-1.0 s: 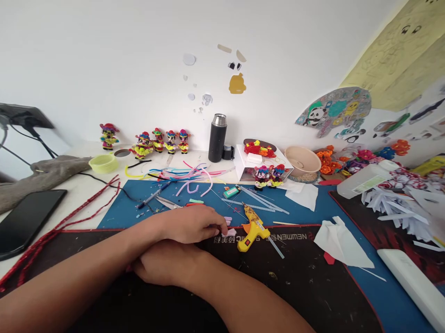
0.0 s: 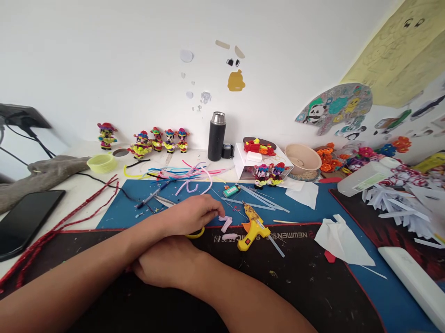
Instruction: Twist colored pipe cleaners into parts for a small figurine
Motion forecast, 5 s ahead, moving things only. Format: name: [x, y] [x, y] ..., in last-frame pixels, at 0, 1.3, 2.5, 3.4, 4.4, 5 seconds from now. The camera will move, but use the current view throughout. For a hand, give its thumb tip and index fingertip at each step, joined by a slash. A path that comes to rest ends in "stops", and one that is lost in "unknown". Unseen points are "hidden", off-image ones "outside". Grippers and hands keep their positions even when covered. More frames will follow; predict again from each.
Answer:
long pale pink pipe cleaner: hidden hidden [171, 178] [171, 173] [125, 146] [184, 184]
left hand: [216, 213]/[224, 220] [217, 222]/[229, 225] [175, 193]/[183, 192] [153, 170]/[157, 170] [90, 155]/[86, 145] [114, 160]/[114, 155]

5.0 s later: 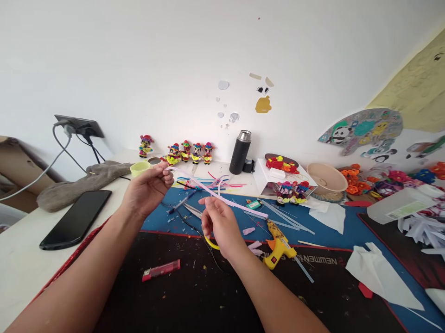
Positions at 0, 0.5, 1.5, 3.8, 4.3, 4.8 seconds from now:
long pale pink pipe cleaner: [217, 195] [204, 193] [225, 203] [213, 217] [212, 218] [226, 213]
left hand: [164, 169]/[163, 165] [163, 170]/[164, 165] [192, 193]/[200, 178] unknown
right hand: [206, 195]/[199, 204] [202, 199]/[199, 199] [221, 189]/[208, 198] [198, 203]/[186, 220] [196, 205]/[185, 221] [204, 199]/[193, 214]

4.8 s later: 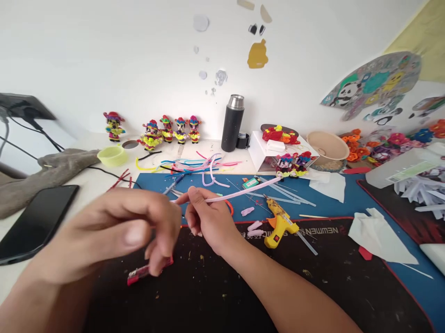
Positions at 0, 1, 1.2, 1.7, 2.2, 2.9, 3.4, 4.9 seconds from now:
long pale pink pipe cleaner: [220, 198] [206, 187] [206, 186] [203, 184] [187, 206] [181, 226] [178, 227] [168, 239]
left hand: [165, 241]/[173, 267] [180, 171]/[184, 172] [175, 168]/[180, 169] [171, 164]/[178, 170] [167, 161]/[174, 167] [177, 170]/[181, 175] [180, 171]/[181, 182] [180, 173]/[177, 184]
right hand: [189, 185]/[178, 204] [205, 169]/[196, 185] [202, 172]/[195, 180] [201, 172]/[190, 182] [191, 178]/[185, 206] [179, 195]/[185, 236] [165, 208]/[183, 246] [180, 190]/[178, 210]

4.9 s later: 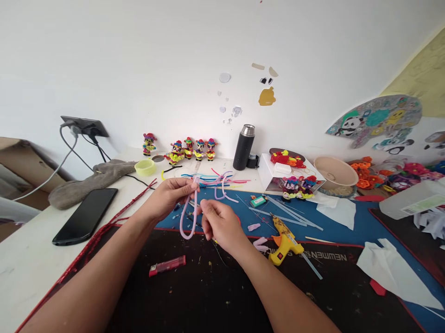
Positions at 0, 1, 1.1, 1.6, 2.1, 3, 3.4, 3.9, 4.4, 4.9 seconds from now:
long pale pink pipe cleaner: [186, 238] [187, 258] [189, 261] [185, 270] [196, 271] [208, 235] [204, 236] [206, 228] [206, 213] [204, 209]
left hand: [201, 185]/[196, 194] [210, 208]/[201, 215] [210, 207]/[200, 215] [208, 205]/[205, 217] [209, 203]/[204, 216] [202, 184]/[200, 189] [201, 183]/[201, 189] [198, 179]/[198, 186] [187, 172]/[188, 178] [183, 169]/[184, 175]
right hand: [200, 198]/[195, 216] [206, 196]/[207, 202] [206, 196]/[207, 202] [204, 197]/[205, 202] [207, 194]/[209, 201] [207, 193]/[197, 205] [205, 194]/[190, 223] [202, 197]/[197, 219] [209, 190]/[191, 215] [210, 191]/[198, 218]

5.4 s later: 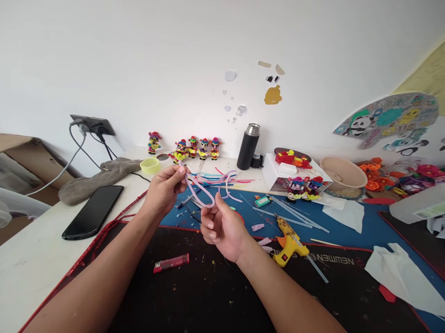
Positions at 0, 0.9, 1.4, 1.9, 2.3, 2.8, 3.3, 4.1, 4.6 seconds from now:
long pale pink pipe cleaner: [211, 205] [209, 207] [205, 204] [204, 205] [202, 204] [201, 204] [200, 201] [202, 197] [201, 196]
right hand: [217, 188]/[203, 214] [210, 192]/[204, 212] [206, 199]/[203, 213] [206, 199]/[202, 214] [202, 204]/[201, 215] [203, 202]/[200, 217] [204, 202]/[203, 216] [208, 197]/[209, 215] [208, 195]/[210, 216]

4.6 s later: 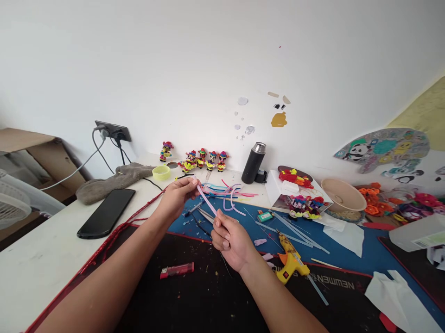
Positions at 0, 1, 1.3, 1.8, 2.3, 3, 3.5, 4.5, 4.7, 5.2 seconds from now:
left hand: [201, 181]/[199, 186] [197, 176]/[197, 180] [201, 178]/[200, 182] [201, 179]/[200, 182] [202, 179]/[201, 183] [201, 180]/[201, 183] [212, 187]/[212, 192] [218, 203]/[216, 206] [214, 197]/[213, 200] [213, 195]/[212, 197]
right hand: [219, 207]/[218, 226] [218, 207]/[214, 215] [215, 210]/[211, 219] [212, 214]/[208, 224] [210, 217]/[205, 226] [212, 213]/[209, 222] [216, 209]/[210, 219] [216, 207]/[211, 221] [217, 207]/[211, 219] [215, 209]/[208, 218]

